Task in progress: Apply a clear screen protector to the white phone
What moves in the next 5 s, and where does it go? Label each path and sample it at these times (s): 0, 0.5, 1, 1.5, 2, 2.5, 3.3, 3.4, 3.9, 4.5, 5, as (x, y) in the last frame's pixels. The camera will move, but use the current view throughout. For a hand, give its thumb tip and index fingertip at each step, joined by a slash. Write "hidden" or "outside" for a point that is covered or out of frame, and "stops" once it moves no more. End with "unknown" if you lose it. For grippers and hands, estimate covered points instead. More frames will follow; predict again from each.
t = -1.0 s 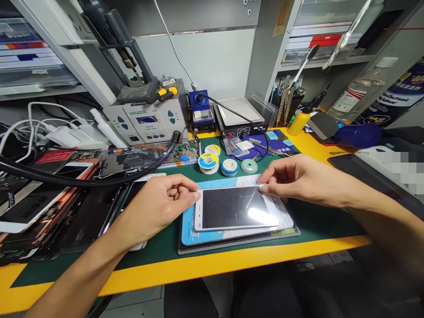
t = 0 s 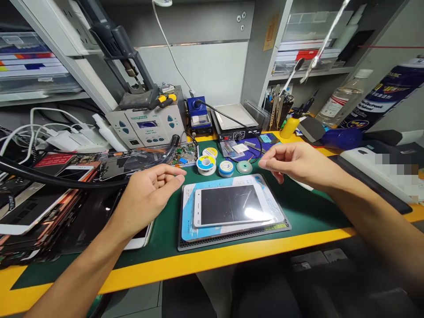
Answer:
black squeegee card with gray felt edge: (311, 129) (311, 129) (311, 129) (311, 129) (308, 124) (336, 101) (243, 179) (243, 183) (234, 191) (231, 192) (229, 194)
left hand: (188, 177)/(185, 176) (187, 180)/(187, 183) (206, 218)/(209, 182) (209, 212)/(207, 174) (210, 208)/(206, 175) (211, 211)/(205, 175) (182, 180)/(189, 177) (182, 187)/(193, 182) (166, 186)/(173, 180) (177, 193)/(181, 199) (173, 201)/(175, 205)
right hand: (256, 166)/(263, 169) (267, 141)/(270, 146) (334, 102)/(325, 114) (360, 108)/(354, 106) (305, 125)/(314, 118) (331, 99)/(341, 95) (239, 172)/(259, 178) (240, 175)/(262, 181) (233, 186)/(250, 193) (229, 186)/(246, 197) (227, 186)/(246, 199)

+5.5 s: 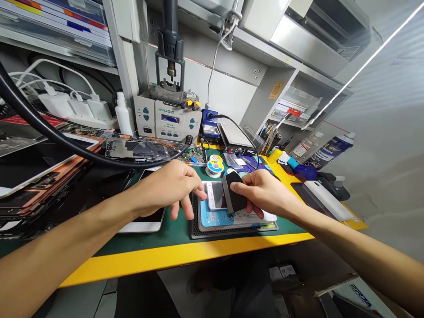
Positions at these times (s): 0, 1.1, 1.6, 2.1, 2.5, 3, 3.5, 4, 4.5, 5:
black squeegee card with gray felt edge: (234, 193) (244, 160) (221, 185) (226, 197) (227, 196) (233, 193) (239, 193) (247, 193) (254, 192) (258, 192)
left hand: (200, 190)/(201, 197) (210, 168)/(203, 178) (219, 172)/(208, 188) (229, 185)/(210, 206) (231, 187)/(213, 200) (237, 186)/(221, 195) (240, 185)/(229, 194) (247, 184)/(238, 193) (253, 182)/(247, 193) (256, 183)/(250, 192)
right hand: (232, 188)/(247, 201) (241, 156)/(261, 169) (252, 168)/(266, 185) (272, 193)/(261, 199) (267, 190)/(261, 198) stops

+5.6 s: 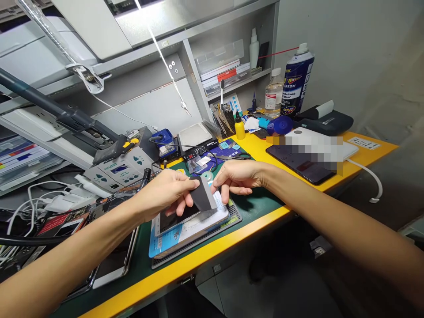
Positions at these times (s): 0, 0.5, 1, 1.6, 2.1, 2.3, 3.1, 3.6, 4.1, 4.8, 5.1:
black squeegee card with gray felt edge: (203, 195) (153, 209) (158, 212) (178, 206) (178, 213) (177, 215) (155, 209) (171, 214) (173, 216) (149, 205) (134, 197)
left hand: (202, 181)/(191, 200) (158, 196)/(140, 205) (164, 200)/(160, 206) (185, 196)/(180, 204) (185, 202)/(178, 209) (185, 205)/(177, 213) (165, 198)/(159, 206) (179, 203)/(169, 211) (178, 206)/(179, 214) (153, 201)/(154, 205) (127, 194)/(122, 208)
right hand: (215, 186)/(214, 195) (215, 187)/(211, 196) (214, 188)/(211, 196) (196, 195)/(220, 192) (195, 195)/(220, 191) (194, 196)/(220, 192) (196, 196)/(221, 191) (196, 195)/(221, 191) (194, 196)/(220, 192) (195, 196)/(220, 192) (194, 188)/(222, 189)

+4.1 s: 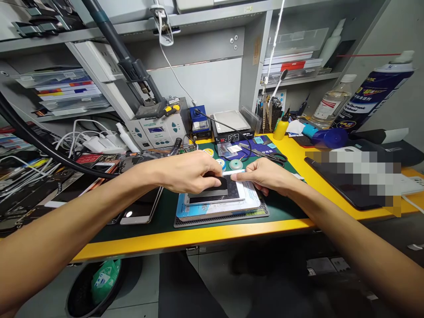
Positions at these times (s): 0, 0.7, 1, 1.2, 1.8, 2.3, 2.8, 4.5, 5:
black squeegee card with gray felt edge: (211, 188) (204, 169) (194, 156) (195, 170) (221, 148) (230, 148) (231, 146) hidden (234, 142)
left hand: (218, 181)/(216, 188) (211, 165)/(206, 171) (192, 151)/(179, 162) (190, 166)/(176, 178) (211, 177)/(207, 171) (217, 203)/(217, 202) (221, 203)/(221, 206) (13, 300)/(15, 305) unknown
right hand: (230, 177)/(256, 182) (231, 177)/(256, 182) (234, 169)/(259, 180) (239, 165)/(256, 173) (228, 154)/(238, 157) (233, 152)/(242, 155) (235, 150)/(245, 154) unknown

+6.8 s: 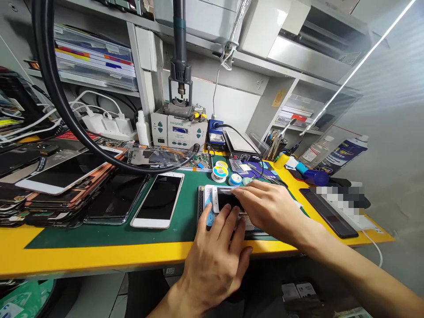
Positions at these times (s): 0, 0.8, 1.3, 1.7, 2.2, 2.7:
black squeegee card with gray felt edge: (229, 201) (224, 199) (223, 205) (223, 197) (224, 204) (233, 172)
right hand: (243, 199)/(233, 200) (233, 194)/(228, 197) (232, 206)/(224, 203) (232, 193)/(228, 197) (237, 213)/(228, 210) (239, 177)/(232, 173)

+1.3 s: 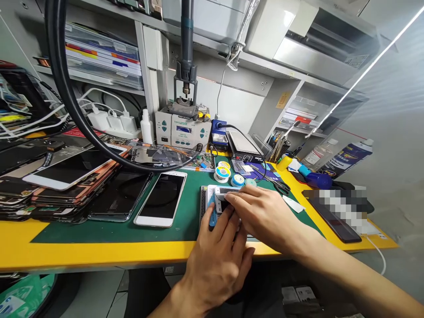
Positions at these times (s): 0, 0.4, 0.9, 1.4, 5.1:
black squeegee card with gray felt edge: (226, 205) (226, 197) (227, 205) (237, 173) (265, 179)
right hand: (235, 206)/(227, 203) (235, 193)/(231, 197) (240, 213)/(231, 211) (243, 178)/(236, 174) (264, 175)/(260, 175)

